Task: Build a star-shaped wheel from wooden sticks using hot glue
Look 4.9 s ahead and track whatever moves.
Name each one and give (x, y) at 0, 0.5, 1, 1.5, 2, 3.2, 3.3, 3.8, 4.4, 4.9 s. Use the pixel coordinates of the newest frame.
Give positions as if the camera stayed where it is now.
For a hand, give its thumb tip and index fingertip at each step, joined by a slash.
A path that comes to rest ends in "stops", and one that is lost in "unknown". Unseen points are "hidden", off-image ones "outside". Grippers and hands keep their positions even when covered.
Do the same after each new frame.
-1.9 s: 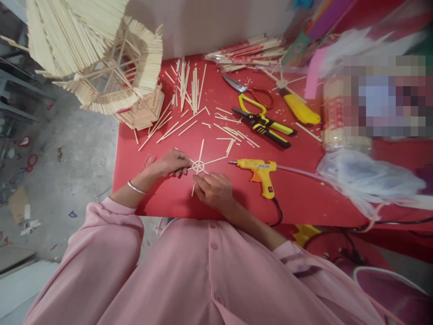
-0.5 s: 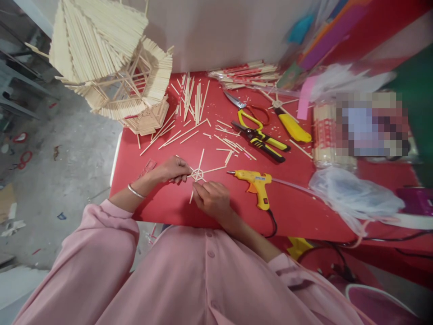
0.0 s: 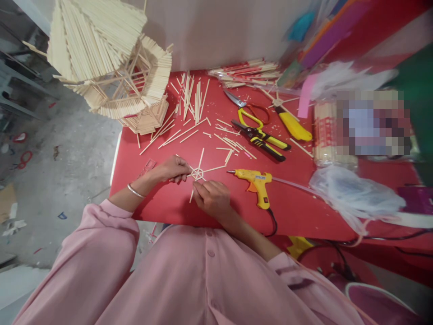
right hand: (196, 188)/(194, 183) (198, 183)/(195, 173) (198, 184)/(195, 174) (199, 184)/(195, 175) (199, 184)/(195, 175) stops

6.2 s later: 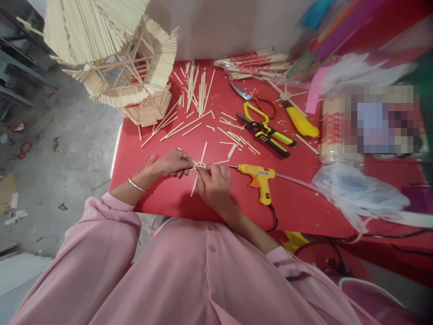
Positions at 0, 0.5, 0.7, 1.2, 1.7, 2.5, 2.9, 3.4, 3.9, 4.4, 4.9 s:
star-shaped wooden stick wheel: (200, 167) (201, 168) (200, 168) (200, 166) (204, 168) (228, 123) (223, 123) (219, 125) stops
yellow hot glue gun: (260, 176) (260, 176) (260, 176) (261, 173) (313, 199) (354, 110) (307, 106) (285, 109) (283, 109) stops
left hand: (194, 166)/(192, 170) (194, 164)/(191, 168) (188, 163)/(186, 166) (182, 167)/(182, 169) (176, 163)/(179, 167) (209, 133)/(207, 135) (210, 137)/(209, 141) (211, 139)/(208, 148) (209, 140)/(209, 146) (210, 140)/(209, 146) (206, 139)/(209, 143)
right hand: (201, 175)/(196, 166) (220, 182)/(216, 173) (259, 189)/(260, 181) (258, 186)/(264, 182) (293, 217)/(298, 209) (311, 133)/(351, 139) (288, 127)/(311, 123) (278, 126)/(289, 121) (279, 127)/(289, 122) (278, 127)/(288, 122) (277, 130)/(288, 126)

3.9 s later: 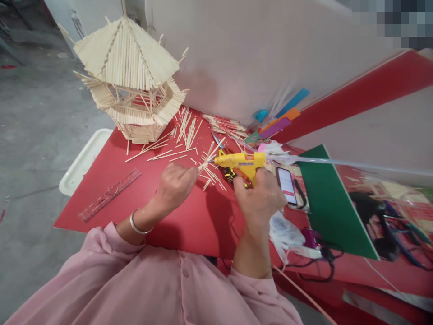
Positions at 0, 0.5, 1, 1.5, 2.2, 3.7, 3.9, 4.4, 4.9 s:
yellow hot glue gun: (246, 163) (245, 163) (245, 165) (246, 167) (241, 169) stops
left hand: (198, 172)/(195, 177) (198, 172)/(195, 177) (195, 171)/(195, 174) (194, 168)/(195, 173) (194, 168)/(192, 174) (189, 165)/(189, 171) stops
right hand: (243, 175)/(249, 173) (243, 175)/(249, 173) (242, 176)/(248, 176) (241, 177)/(249, 177) (228, 176)/(245, 177) (238, 179)/(247, 178) stops

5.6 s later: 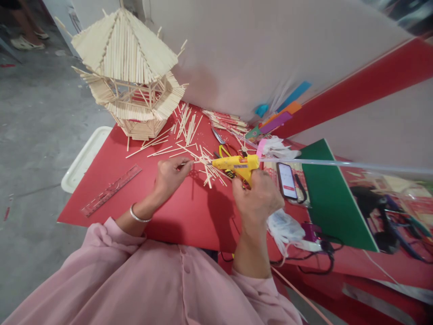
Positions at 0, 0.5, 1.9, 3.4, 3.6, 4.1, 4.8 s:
yellow hot glue gun: (241, 166) (241, 166) (242, 167) (257, 169) stops
right hand: (241, 175)/(246, 174) (240, 175)/(245, 174) (243, 176)/(247, 176) (254, 180)/(261, 179) stops

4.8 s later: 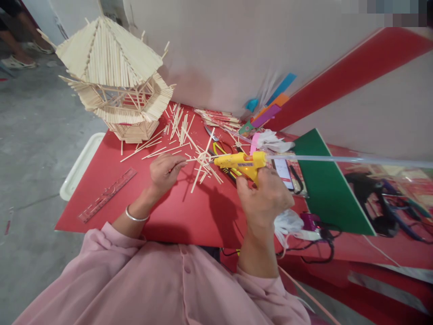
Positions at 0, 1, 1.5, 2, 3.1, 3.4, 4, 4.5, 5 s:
yellow hot glue gun: (246, 163) (246, 164) (242, 164) (245, 164) (258, 166) (257, 166) (257, 167) (256, 166) (253, 165)
right hand: (248, 174)/(251, 174) (248, 175)/(250, 174) (246, 173)/(248, 174) (248, 174)/(251, 175) (254, 176)/(257, 183) (254, 177)/(256, 180) (255, 177)/(255, 182) (255, 177)/(255, 183) (252, 175)/(252, 180)

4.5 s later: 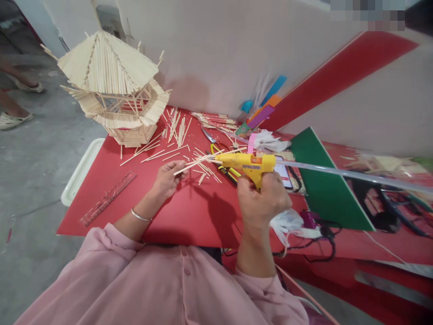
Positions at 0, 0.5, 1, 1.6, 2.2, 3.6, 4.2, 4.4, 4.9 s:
star-shaped wooden stick wheel: (205, 158) (205, 158) (205, 159) (203, 173) (202, 172) (193, 185) (174, 189) stops
yellow hot glue gun: (252, 165) (248, 165) (261, 164) (246, 168) (245, 167) (251, 175) (217, 211) (202, 209) (196, 208)
left hand: (188, 162)/(183, 166) (191, 166)/(186, 170) (189, 166)/(184, 171) (183, 166)/(183, 171) (182, 165)/(184, 170) (179, 173)/(177, 177) (169, 175)/(170, 174) stops
right hand: (251, 176)/(252, 182) (248, 175)/(248, 179) (249, 174)/(258, 184) (245, 178)/(253, 177) (233, 177)/(252, 175) (241, 182)/(249, 190) (210, 216)/(211, 208) (208, 213)/(202, 202) (205, 205)/(194, 203)

